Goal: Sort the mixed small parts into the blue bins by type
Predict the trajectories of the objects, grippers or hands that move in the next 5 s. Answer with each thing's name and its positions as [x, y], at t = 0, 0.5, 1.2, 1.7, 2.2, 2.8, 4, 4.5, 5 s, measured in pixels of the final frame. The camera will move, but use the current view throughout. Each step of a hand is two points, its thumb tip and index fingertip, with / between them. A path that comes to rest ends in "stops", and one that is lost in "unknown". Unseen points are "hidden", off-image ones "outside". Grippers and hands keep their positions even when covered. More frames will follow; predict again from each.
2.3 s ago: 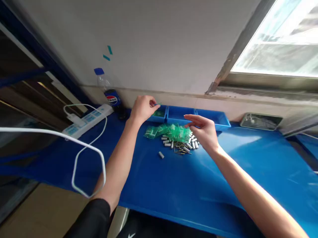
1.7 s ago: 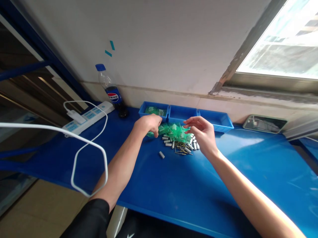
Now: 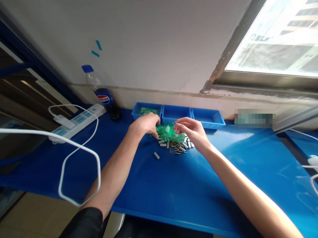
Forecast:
small green plastic bag: [160, 130] [158, 125] [175, 117] [153, 111] hidden hidden hidden hidden hidden
small green plastic bag: hidden hidden hidden hidden hidden [161, 128] [173, 121] [173, 119] [168, 113]
left hand: [157, 138]/[158, 127] [151, 127]/[157, 122] [173, 121]/[173, 114] [157, 114]/[156, 108] [159, 132]/[159, 128] [153, 130]/[160, 127] [173, 123]/[175, 114] [172, 120]/[175, 115] [165, 111]/[166, 110]
right hand: [175, 124]/[175, 124] [175, 124]/[175, 125] [176, 126]/[176, 126] [162, 152]/[156, 147] [165, 152]/[161, 153] [173, 135]/[169, 134] [177, 125]/[176, 126] [177, 125]/[177, 124] [167, 117]/[170, 119]

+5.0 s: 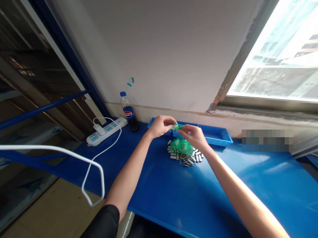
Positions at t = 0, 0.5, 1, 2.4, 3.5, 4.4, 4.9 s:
small green plastic bag: [178, 128] [162, 124] hidden hidden hidden hidden hidden
small green plastic bag: hidden hidden hidden hidden [179, 140] [180, 135] [176, 131]
left hand: [176, 126]/[177, 125] [158, 130]/[163, 128] [175, 150]/[176, 142] [167, 133]/[170, 130] [176, 141]/[177, 138] [179, 142]/[176, 135] [172, 132]/[171, 131]
right hand: [178, 131]/[180, 133] [182, 135]/[180, 133] [178, 147]/[175, 144] [178, 147]/[174, 138] [178, 143]/[176, 139] [185, 130]/[183, 130] [185, 129]/[184, 129]

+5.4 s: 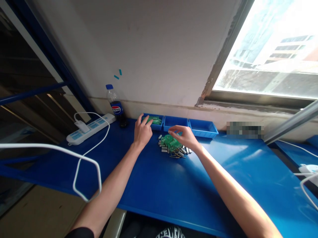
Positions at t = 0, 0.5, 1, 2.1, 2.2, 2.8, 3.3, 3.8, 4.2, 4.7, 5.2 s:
small green plastic bag: hidden hidden [166, 136] [155, 120] [156, 120] hidden hidden hidden hidden hidden hidden
small green plastic bag: hidden hidden hidden hidden hidden hidden [173, 131] [172, 129] [156, 119] [156, 119] hidden
left hand: [148, 126]/[155, 121] [158, 132]/[164, 133] [158, 133]/[166, 132] [153, 127]/[157, 121] [155, 127]/[160, 121] [164, 133]/[169, 135] [169, 132]/[170, 130] [169, 131]/[168, 128] [153, 124]/[158, 124] [163, 131]/[168, 133] [167, 131]/[170, 130]
right hand: [170, 132]/[168, 131] [169, 145]/[164, 137] [170, 135]/[164, 133] [173, 129]/[172, 127] [173, 130]/[171, 129] [173, 145]/[168, 139] [175, 134]/[172, 122] [174, 132]/[174, 125] [176, 132]/[173, 129] [176, 142]/[173, 136] [177, 134]/[175, 129]

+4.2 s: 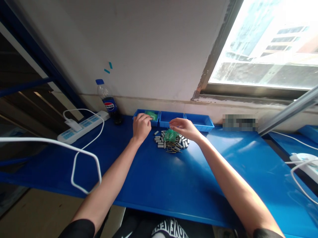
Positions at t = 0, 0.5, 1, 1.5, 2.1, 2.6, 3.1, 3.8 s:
small green plastic bag: hidden [172, 134] [169, 131] [169, 128] [149, 116] [147, 115] hidden hidden
small green plastic bag: hidden hidden hidden hidden [174, 133] [176, 133] [167, 124] [148, 116]
left hand: [148, 120]/[154, 120] [159, 127]/[164, 129] [163, 127]/[166, 126] [171, 133]/[168, 129] [144, 119]/[149, 115] [155, 127]/[162, 124] [165, 128]/[165, 120] [140, 116]/[146, 113]
right hand: [171, 127]/[169, 125] [172, 138]/[169, 132] [173, 129]/[171, 124] [174, 125]/[174, 120] [173, 126]/[173, 123] [181, 137]/[170, 131] [172, 126]/[168, 122] [164, 125]/[165, 124]

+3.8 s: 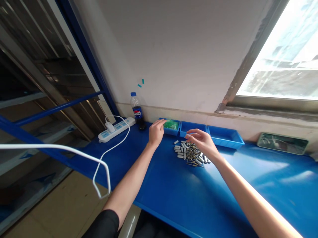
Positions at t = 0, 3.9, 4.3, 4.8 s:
left hand: [163, 124]/[168, 122] [179, 141]/[180, 140] [178, 141]/[180, 140] [198, 141]/[198, 133]
right hand: [186, 135]/[186, 134] [227, 219]/[210, 206] [199, 147]/[197, 147] [198, 138]/[196, 137]

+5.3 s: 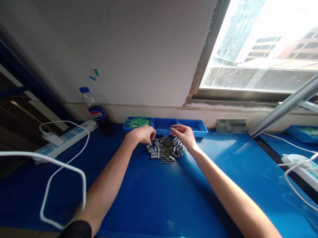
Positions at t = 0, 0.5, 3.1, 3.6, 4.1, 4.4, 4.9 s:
left hand: [149, 146]/[152, 142] [146, 146]/[153, 143] [159, 144]/[158, 139] [157, 147]/[156, 142] [149, 153]/[152, 145] [149, 151]/[153, 146] [166, 141]/[165, 134]

